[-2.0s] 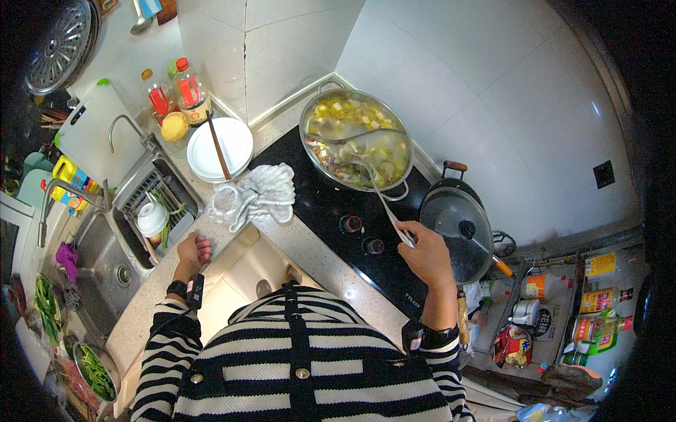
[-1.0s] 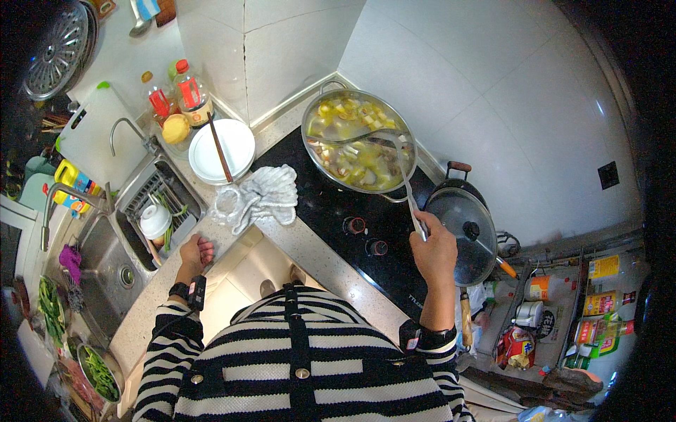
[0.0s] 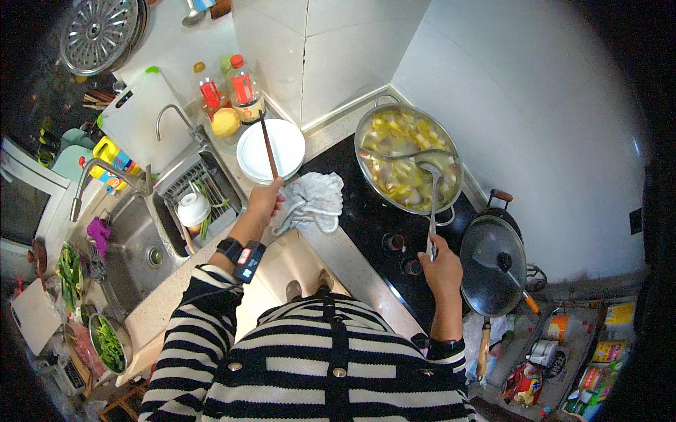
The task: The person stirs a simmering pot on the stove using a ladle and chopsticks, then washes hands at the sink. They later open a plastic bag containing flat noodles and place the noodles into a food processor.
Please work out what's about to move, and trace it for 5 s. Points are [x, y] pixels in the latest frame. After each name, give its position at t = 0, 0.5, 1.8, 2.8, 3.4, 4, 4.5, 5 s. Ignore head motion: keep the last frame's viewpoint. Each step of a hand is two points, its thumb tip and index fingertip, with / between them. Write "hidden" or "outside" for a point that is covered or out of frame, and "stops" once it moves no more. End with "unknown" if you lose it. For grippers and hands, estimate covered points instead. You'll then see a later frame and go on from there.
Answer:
metal ladle: [434, 206] [431, 217] [421, 217] [411, 210] stops
pair of brown wooden chopsticks: [268, 146] [271, 147] [440, 219] [444, 209] [447, 210] [404, 180] [431, 192] [418, 198]
left hand: [279, 177]/[279, 191] [286, 166]/[276, 170] [413, 246]/[416, 245] [345, 233]/[355, 233] [329, 228]/[337, 229] [284, 207]/[287, 204] [262, 199]/[267, 197] [261, 194]/[267, 193]
right hand: [423, 255]/[435, 237] [445, 234]/[451, 225] [444, 210]/[438, 203] [453, 194]/[444, 197] [467, 201]/[456, 202] [413, 166]/[404, 170] [429, 178]/[425, 180] [422, 181]/[414, 185]

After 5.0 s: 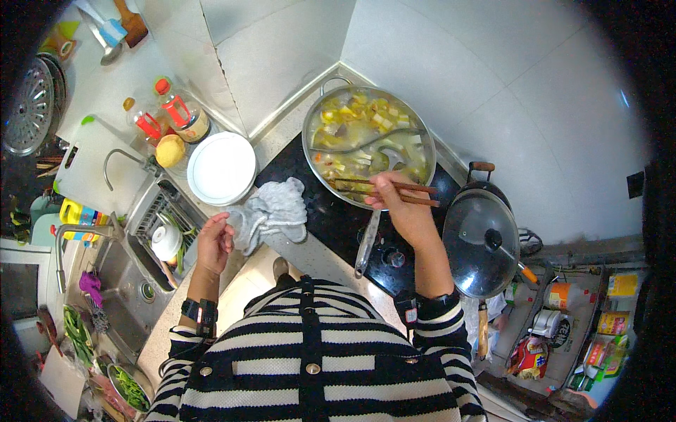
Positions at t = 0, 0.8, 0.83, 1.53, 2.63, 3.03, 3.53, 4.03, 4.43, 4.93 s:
pair of brown wooden chopsticks: [386, 191] [378, 154] [372, 150] [429, 119] [459, 172] [446, 169] [312, 173] [111, 289] [145, 252] [335, 190]
left hand: [221, 219]/[227, 215] [242, 228]/[250, 223] [242, 229]/[250, 224] [203, 251]/[209, 246] [221, 257]/[227, 252] [218, 282]/[224, 276] [195, 302]/[199, 297] [159, 334]/[163, 328] [158, 319]/[162, 313] [178, 273]/[184, 269]
right hand: [385, 177]/[377, 181] [364, 151]/[362, 150] [358, 143]/[355, 142] [427, 105]/[414, 107] [471, 170]/[459, 166] [461, 170]/[450, 164] [280, 199]/[274, 193] [94, 300]/[99, 294] [120, 264]/[122, 255] [326, 196]/[316, 188]

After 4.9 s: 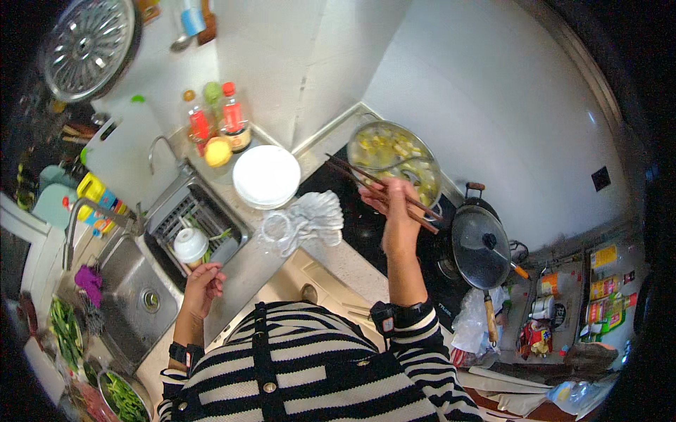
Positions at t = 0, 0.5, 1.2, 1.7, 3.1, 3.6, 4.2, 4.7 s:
metal ladle: [407, 210] [407, 210] [407, 210] [407, 210] [426, 207] [430, 209] [442, 210] [446, 201]
pair of brown wooden chopsticks: [382, 192] [470, 218] [367, 216] [293, 199] [276, 180] stops
left hand: [214, 269]/[220, 266] [263, 248]/[268, 246] [345, 214]/[359, 228] [296, 203]/[301, 206] [245, 218]/[243, 211] [235, 232]/[237, 229] [244, 229]/[247, 227] [237, 233]/[240, 231]
right hand: [397, 182]/[383, 181] [481, 207]/[477, 204] [370, 238]/[368, 229] [387, 219]/[382, 204] [428, 237]/[423, 233] [449, 228]/[438, 226] [451, 240]/[441, 239] [436, 237]/[442, 222]

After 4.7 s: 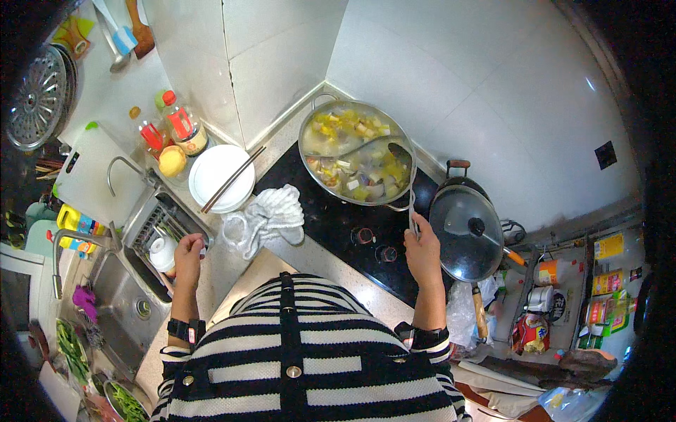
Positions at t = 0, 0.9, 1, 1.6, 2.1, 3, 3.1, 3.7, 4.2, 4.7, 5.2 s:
metal ladle: [412, 190] [407, 210] [408, 209] [391, 205] [377, 205] [349, 208] [350, 199] [350, 199] [344, 197] stops
pair of brown wooden chopsticks: [233, 179] [233, 179] [233, 179] [233, 179] [231, 181] [236, 177] [254, 181] [363, 186] [403, 186] [394, 177] [404, 174]
left hand: [199, 240]/[202, 238] [187, 241]/[191, 238] [189, 240]/[192, 236] [193, 242]/[196, 239] [203, 219]/[200, 211] [237, 200]/[235, 205] [257, 203]/[257, 209] [370, 238]/[370, 245] [334, 231]/[326, 236] [331, 238]/[324, 238] [331, 229]/[325, 233]
right hand: [407, 230]/[414, 211] [433, 224]/[418, 214] [434, 224]/[420, 213] [416, 233]/[406, 217] [419, 239]/[405, 222] [368, 250]/[363, 239] [368, 249]/[366, 238] [347, 249]/[359, 215] [406, 190]/[407, 184] [395, 180]/[396, 176] [410, 179]/[407, 176]

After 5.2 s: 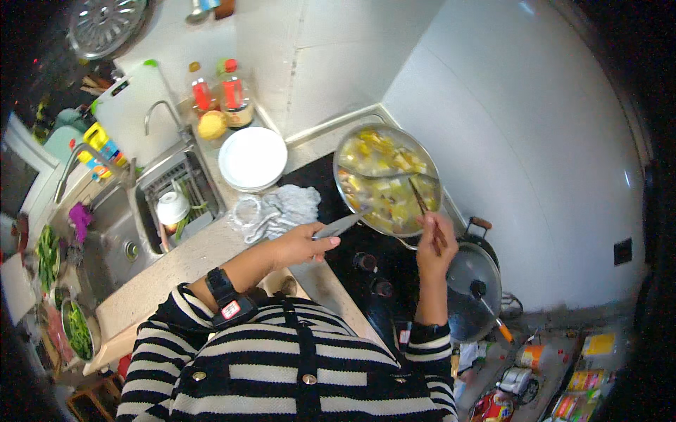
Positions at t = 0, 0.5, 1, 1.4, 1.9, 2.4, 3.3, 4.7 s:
metal ladle: [357, 215] [343, 212] [343, 212] [343, 212] [343, 212] [361, 211] [408, 236] [404, 245]
pair of brown wooden chopsticks: [426, 214] [424, 192] [122, 218] [107, 256] [161, 236] [195, 227] [250, 205] [237, 179]
left hand: [338, 241]/[331, 244] [236, 237]/[242, 239] [151, 276]/[158, 273] [103, 256]/[120, 263] [154, 228]/[164, 236] [195, 221]/[205, 229] [257, 206]/[265, 213] [243, 177]/[250, 186]
right hand: [430, 220]/[428, 216] [419, 205]/[417, 199] [102, 229]/[101, 222] [107, 280]/[99, 272] [184, 253]/[173, 240] [357, 215]/[339, 216] [389, 290]/[391, 278] [433, 272]/[418, 258]

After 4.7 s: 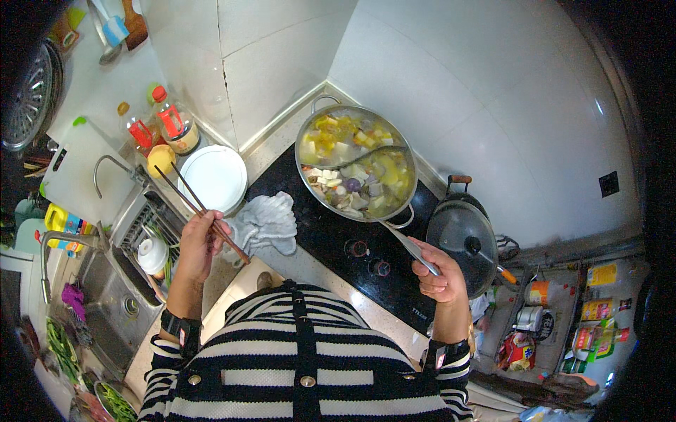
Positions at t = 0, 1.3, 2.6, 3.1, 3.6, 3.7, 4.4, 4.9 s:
metal ladle: [391, 229] [391, 188] [382, 230] [396, 220] [388, 219] [385, 217] [366, 221] [389, 226]
pair of brown wooden chopsticks: [204, 214] [196, 220] [195, 224] [200, 216] [246, 225] [255, 228] [263, 226] [254, 232]
left hand: [209, 213]/[220, 218] [201, 221]/[212, 225] [197, 223]/[207, 228] [207, 218]/[217, 224] [251, 232]/[255, 244] [258, 236]/[263, 247] [266, 237]/[272, 248] unknown
right hand: [427, 250]/[409, 238] [399, 247]/[401, 218] [415, 259]/[401, 242] [408, 279]/[410, 253] [403, 278]/[400, 254] [403, 275]/[398, 254] [396, 281]/[394, 260] [421, 287]/[415, 264]

